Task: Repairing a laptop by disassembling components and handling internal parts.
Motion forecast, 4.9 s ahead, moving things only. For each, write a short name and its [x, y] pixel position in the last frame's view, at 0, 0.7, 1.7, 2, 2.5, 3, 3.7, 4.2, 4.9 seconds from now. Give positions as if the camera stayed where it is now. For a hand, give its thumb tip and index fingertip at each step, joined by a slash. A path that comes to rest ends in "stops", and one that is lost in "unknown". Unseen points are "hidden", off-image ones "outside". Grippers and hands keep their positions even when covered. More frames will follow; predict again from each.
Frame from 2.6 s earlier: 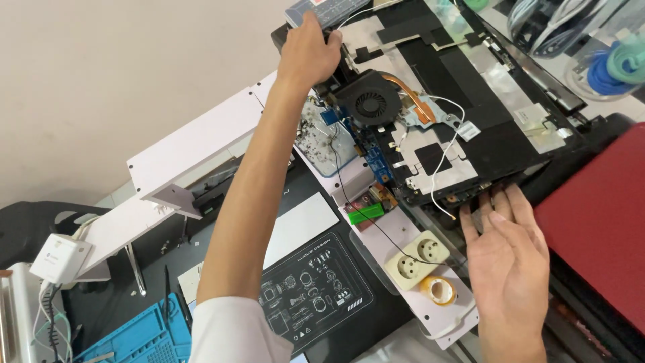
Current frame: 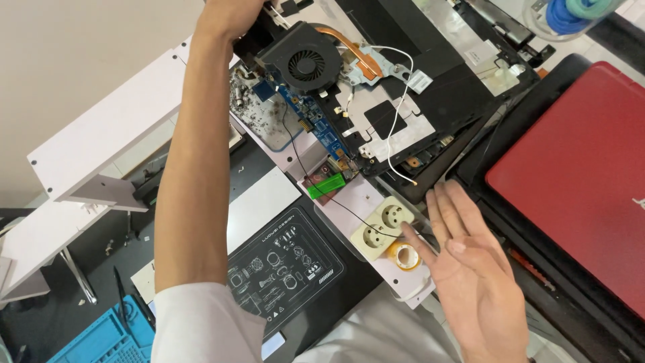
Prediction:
disassembled laptop chassis with cooling fan: hidden [385, 70] [378, 86] [372, 94] [376, 92] [378, 95] [369, 105] [331, 148] [175, 304]
right hand: [457, 246]/[447, 186] [444, 246]/[435, 190] [411, 225]/[401, 189] [406, 220]/[403, 199] [409, 203]/[400, 186] [383, 218]/[391, 181] [387, 237]/[393, 195] [383, 284]/[380, 243] [304, 328]/[281, 293]

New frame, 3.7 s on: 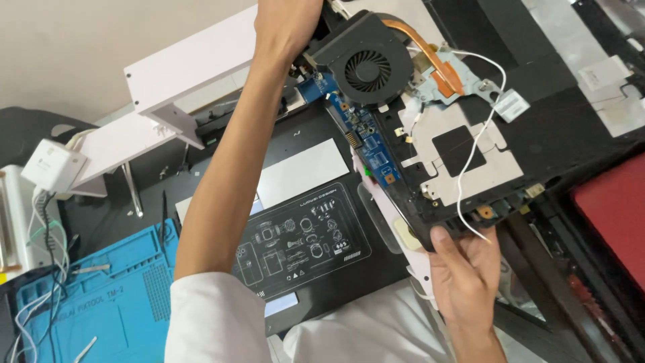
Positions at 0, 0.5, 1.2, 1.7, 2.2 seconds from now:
disassembled laptop chassis with cooling fan: [474, 81] [388, 126] [204, 234] [235, 244] [251, 238]
right hand: [438, 232]/[457, 191] [414, 277]/[424, 236] [316, 292]/[301, 253] [331, 277]/[325, 240] [345, 272]/[337, 244]

